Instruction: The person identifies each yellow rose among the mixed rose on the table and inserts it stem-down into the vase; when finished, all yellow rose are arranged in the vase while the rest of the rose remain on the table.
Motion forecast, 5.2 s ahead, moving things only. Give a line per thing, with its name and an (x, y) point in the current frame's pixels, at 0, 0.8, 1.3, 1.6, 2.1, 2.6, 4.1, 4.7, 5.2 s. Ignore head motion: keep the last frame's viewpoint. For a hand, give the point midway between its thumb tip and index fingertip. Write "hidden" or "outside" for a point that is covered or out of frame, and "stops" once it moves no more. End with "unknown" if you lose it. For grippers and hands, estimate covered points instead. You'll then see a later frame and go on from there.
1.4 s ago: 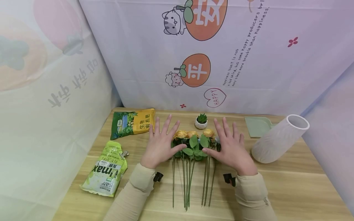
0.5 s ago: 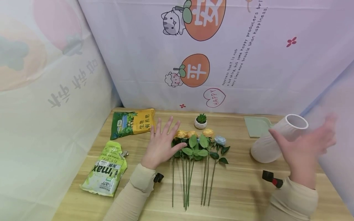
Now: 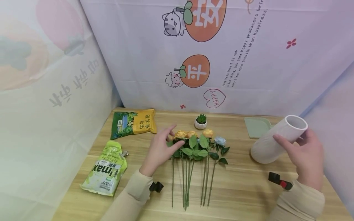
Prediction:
yellow rose: (181, 134) (181, 134) (180, 132) (178, 129) (187, 108) (239, 62) (304, 70) (289, 85) (295, 97)
left hand: (184, 134) (189, 166) (189, 162) (188, 160) (193, 141) (239, 109) (298, 111) (295, 117) (293, 118)

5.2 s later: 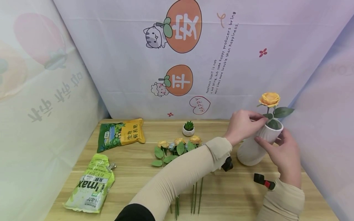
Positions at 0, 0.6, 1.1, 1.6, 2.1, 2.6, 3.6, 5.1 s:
yellow rose: (195, 140) (195, 140) (195, 140) (195, 140) (195, 140) (195, 140) (194, 140) (229, 76)
left hand: (269, 119) (266, 122) (244, 139) (214, 152) (201, 160) (200, 167) (201, 168) (233, 116)

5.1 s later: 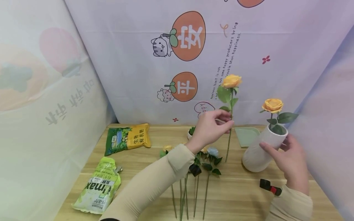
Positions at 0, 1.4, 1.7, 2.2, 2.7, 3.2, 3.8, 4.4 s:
yellow rose: (232, 82) (250, 49) (256, 56) (257, 72) (268, 85) (265, 93) (268, 101) (268, 102)
left hand: (237, 121) (269, 88) (270, 94) (271, 108) (275, 119) (273, 125) (269, 129) (264, 132)

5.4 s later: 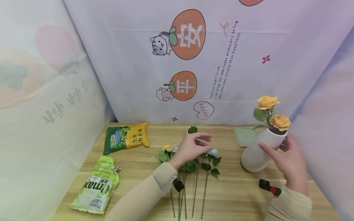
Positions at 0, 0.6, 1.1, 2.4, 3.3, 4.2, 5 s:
yellow rose: (184, 145) (184, 145) (184, 145) (186, 144) (194, 113) (249, 61) (274, 50)
left hand: (217, 142) (188, 161) (186, 175) (191, 176) (198, 147) (252, 109) (280, 98)

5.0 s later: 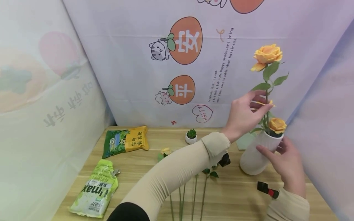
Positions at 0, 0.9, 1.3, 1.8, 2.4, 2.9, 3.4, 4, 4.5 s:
yellow rose: (268, 55) (265, 83) (256, 97) (261, 105) (264, 109) (263, 109) (263, 109) (270, 120) (270, 120)
left hand: (274, 101) (272, 118) (268, 122) (269, 129) (270, 132) (269, 128) (260, 131) (220, 135) (191, 148)

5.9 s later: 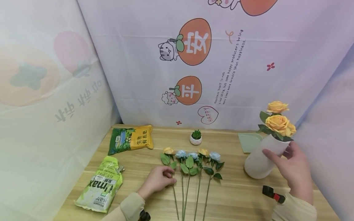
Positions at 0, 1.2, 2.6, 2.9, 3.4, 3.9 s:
yellow rose: (169, 151) (166, 147) (177, 121) (180, 114) (197, 90) (246, 67)
left hand: (179, 177) (173, 171) (180, 150) (183, 144) (201, 125) (250, 110)

